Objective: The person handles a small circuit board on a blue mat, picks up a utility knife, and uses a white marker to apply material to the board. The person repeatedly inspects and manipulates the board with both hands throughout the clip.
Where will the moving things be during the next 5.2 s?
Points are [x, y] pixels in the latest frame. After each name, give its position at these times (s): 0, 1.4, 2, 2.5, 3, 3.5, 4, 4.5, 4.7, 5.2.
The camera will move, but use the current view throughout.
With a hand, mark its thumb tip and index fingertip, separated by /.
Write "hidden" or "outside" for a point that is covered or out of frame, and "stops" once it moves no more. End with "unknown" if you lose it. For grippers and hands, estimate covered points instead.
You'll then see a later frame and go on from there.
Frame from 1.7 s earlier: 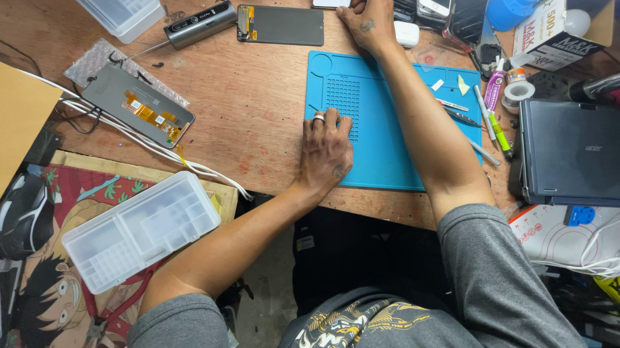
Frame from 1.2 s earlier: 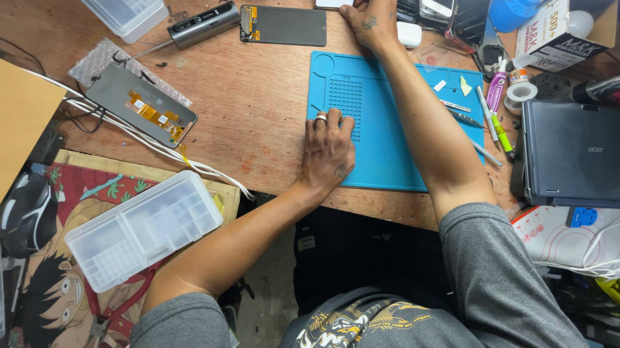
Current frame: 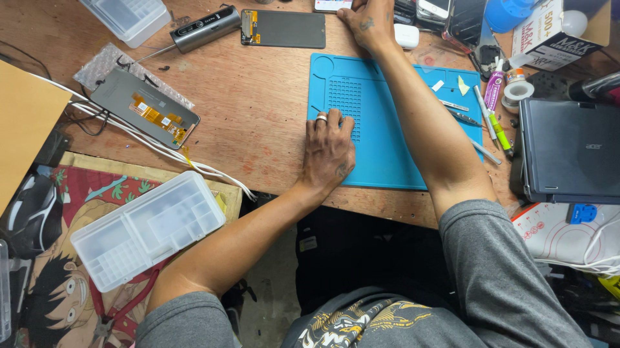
right hand: [341, 11]/[356, 12] outside outside outside unknown

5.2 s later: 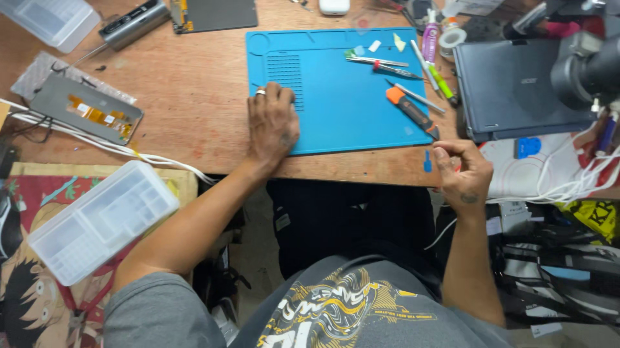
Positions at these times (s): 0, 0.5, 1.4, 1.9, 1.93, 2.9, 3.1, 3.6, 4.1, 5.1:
phone display panel with silver back and orange flex cable: outside outside outside outside outside outside [374, 3] [358, 63] [350, 69] [344, 58]
left hand: [285, 106]/[289, 102] [288, 113]/[285, 102] outside outside outside outside outside/[348, 13] [321, 50]/[327, 59] [301, 48]/[318, 61] [307, 62]/[307, 44]
right hand: [433, 145]/[435, 140] [398, 149]/[406, 127] [411, 137]/[413, 136] [412, 130]/[415, 129] [412, 130]/[415, 129] [414, 134]/[417, 132] [413, 137]/[416, 133] [407, 53]/[405, 34] [379, 67]/[379, 58] [372, 61]/[368, 49]

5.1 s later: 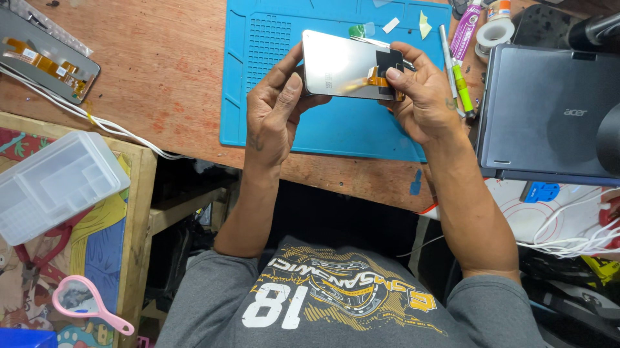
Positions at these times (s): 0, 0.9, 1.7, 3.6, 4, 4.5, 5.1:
phone display panel with silver back and orange flex cable: [353, 68] [343, 67] outside outside outside stops
left hand: [297, 80]/[305, 46] [292, 72]/[316, 59] outside outside outside [296, 98]/[299, 81] [282, 133]/[287, 123]
right hand: [393, 72]/[395, 46] [376, 109]/[374, 86] [364, 109]/[367, 99] [363, 108]/[372, 99] [367, 100]/[376, 90] [368, 102]/[373, 95] [353, 107]/[359, 102]

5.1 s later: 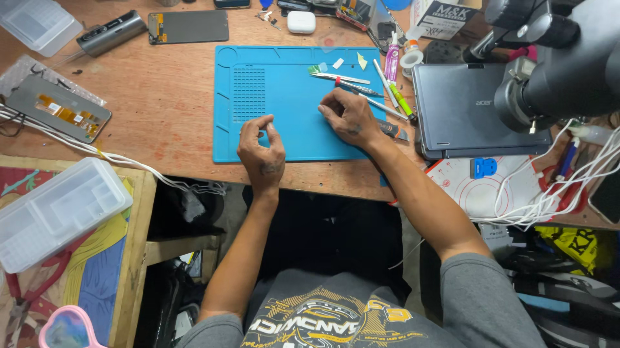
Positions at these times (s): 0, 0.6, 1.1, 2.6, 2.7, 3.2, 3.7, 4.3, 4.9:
small clear film with green tab: [317, 69] [317, 69] [317, 69] [317, 69] [317, 69] [317, 68] [311, 61] [298, 87] [283, 114]
left hand: [269, 124]/[273, 117] [280, 125]/[281, 119] [281, 122]/[284, 116] [279, 120]/[284, 114] [280, 119]/[284, 115] [280, 120]/[285, 116] [279, 118]/[284, 113] [280, 114]/[278, 110] [280, 115]/[281, 106]
right hand: [321, 107]/[325, 104] [320, 104]/[324, 100] [322, 103]/[324, 98] [326, 61]/[323, 51] [325, 61]/[320, 54] [326, 65]/[310, 59] [318, 63]/[318, 56] [283, 125]/[290, 117] [284, 118]/[287, 110]

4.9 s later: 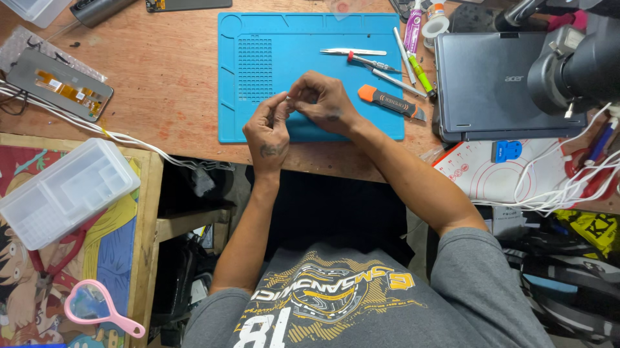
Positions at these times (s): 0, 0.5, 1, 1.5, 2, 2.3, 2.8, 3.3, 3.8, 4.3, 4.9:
small clear film with green tab: [289, 100] [276, 107] [278, 108] [279, 108] [279, 110] [272, 110] [259, 114] hidden hidden hidden hidden
left hand: [286, 102]/[288, 92] [287, 100]/[285, 95] [289, 102]/[288, 99] [287, 104]/[281, 99] [285, 108]/[279, 102] [286, 107]/[277, 98] [269, 102]/[268, 100] [215, 187]/[216, 182] outside outside outside
right hand: [290, 105]/[293, 97] [348, 45]/[348, 35] [370, 33]/[374, 33] [312, 79]/[319, 76] [289, 108]/[283, 101] [291, 110]/[282, 83] [295, 111]/[285, 82] [291, 104]/[284, 92] [285, 106]/[278, 97] [283, 104]/[277, 97] [274, 107]/[269, 101]

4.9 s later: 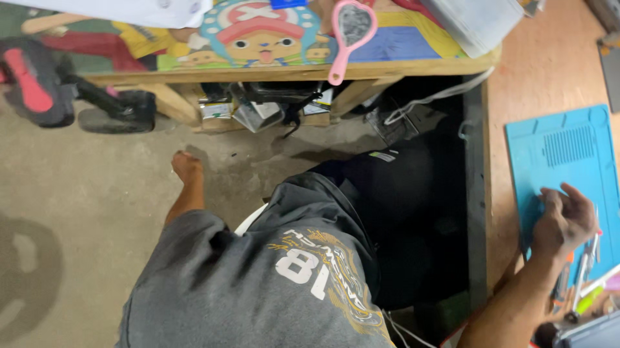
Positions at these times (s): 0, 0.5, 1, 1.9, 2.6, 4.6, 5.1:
left hand: [187, 148]/[189, 150] [154, 88]/[138, 85] [285, 170]/[286, 166] outside outside unknown
right hand: [552, 198]/[560, 193] [564, 198]/[570, 191] [571, 203]/[578, 199] outside outside [615, 216]/[603, 223] [609, 218]/[599, 225]

